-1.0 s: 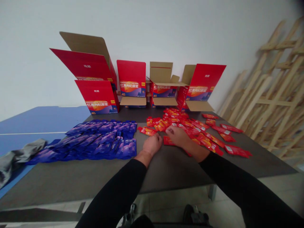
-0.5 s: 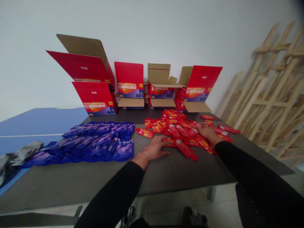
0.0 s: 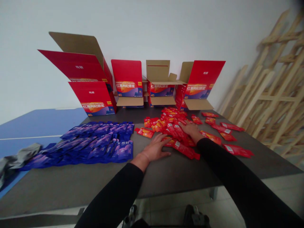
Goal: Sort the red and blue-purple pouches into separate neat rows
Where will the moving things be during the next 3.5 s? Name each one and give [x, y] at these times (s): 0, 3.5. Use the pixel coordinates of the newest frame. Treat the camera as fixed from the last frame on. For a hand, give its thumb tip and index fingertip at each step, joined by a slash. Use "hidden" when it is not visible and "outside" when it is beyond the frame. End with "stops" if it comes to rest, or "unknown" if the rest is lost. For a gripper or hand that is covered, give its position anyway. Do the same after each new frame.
left hand: [170, 156]/[171, 140] [164, 151]/[166, 138]
right hand: [178, 123]/[185, 121] [195, 123]/[195, 125]

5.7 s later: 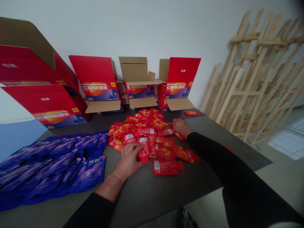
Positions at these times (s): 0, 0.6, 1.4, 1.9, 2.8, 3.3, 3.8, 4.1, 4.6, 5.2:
red pouch: [191, 113] [191, 113] [191, 113] [189, 113] [191, 124] [195, 123] [196, 124] [199, 126] stops
red pouch: [179, 134] [175, 135] [175, 135] [175, 135] [175, 135] [175, 135] [175, 135] [175, 134] [178, 131] [189, 126]
right hand: [171, 124]/[170, 125] [164, 123]/[160, 120] [183, 115]/[187, 112] [183, 115]/[184, 115] [191, 126]/[192, 127] [196, 126]/[196, 123] [196, 125]/[197, 122] [175, 135]/[173, 128] [178, 134]/[180, 135] [190, 128]/[193, 128]

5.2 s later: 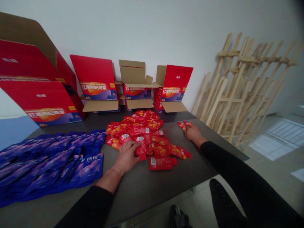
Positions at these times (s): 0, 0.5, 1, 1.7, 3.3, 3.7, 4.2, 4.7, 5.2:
red pouch: [180, 152] [180, 153] [177, 141] [176, 129] [177, 126] stops
red pouch: [200, 144] [200, 144] hidden hidden [186, 145] [171, 130] [171, 132] [170, 131] [168, 128]
right hand: [183, 129]/[186, 129] [174, 153]/[172, 145] [178, 144]/[172, 141] [181, 137]/[176, 130] [188, 150]/[177, 143] [174, 140]/[166, 139] [171, 137]/[169, 132] [169, 137]/[169, 130] [174, 130]/[173, 128]

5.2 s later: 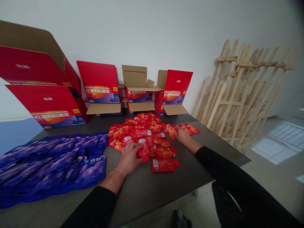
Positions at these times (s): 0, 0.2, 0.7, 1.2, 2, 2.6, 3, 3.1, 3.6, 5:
right hand: [175, 132]/[174, 131] [177, 133]/[175, 134] [168, 138]/[168, 135] [169, 135]/[169, 133] [170, 135]/[170, 129] [171, 133]/[172, 127] [195, 126]/[192, 127] [196, 127]/[194, 128] [195, 129]/[197, 129] [179, 131]/[176, 130]

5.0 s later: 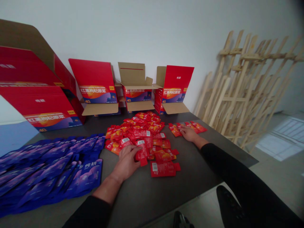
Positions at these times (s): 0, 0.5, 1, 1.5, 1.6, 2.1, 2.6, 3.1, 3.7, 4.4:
red pouch: [142, 133] [142, 133] [142, 133] [142, 133] [141, 134] [161, 121] [182, 124] [170, 133] [168, 131] hidden
right hand: [180, 130]/[177, 129] [176, 131]/[174, 127] [175, 132]/[174, 129] [147, 138]/[144, 130] [147, 136]/[143, 131] [167, 122]/[165, 122] [186, 127]/[185, 128] [172, 135]/[174, 138] [164, 136]/[165, 135] [156, 139]/[153, 139]

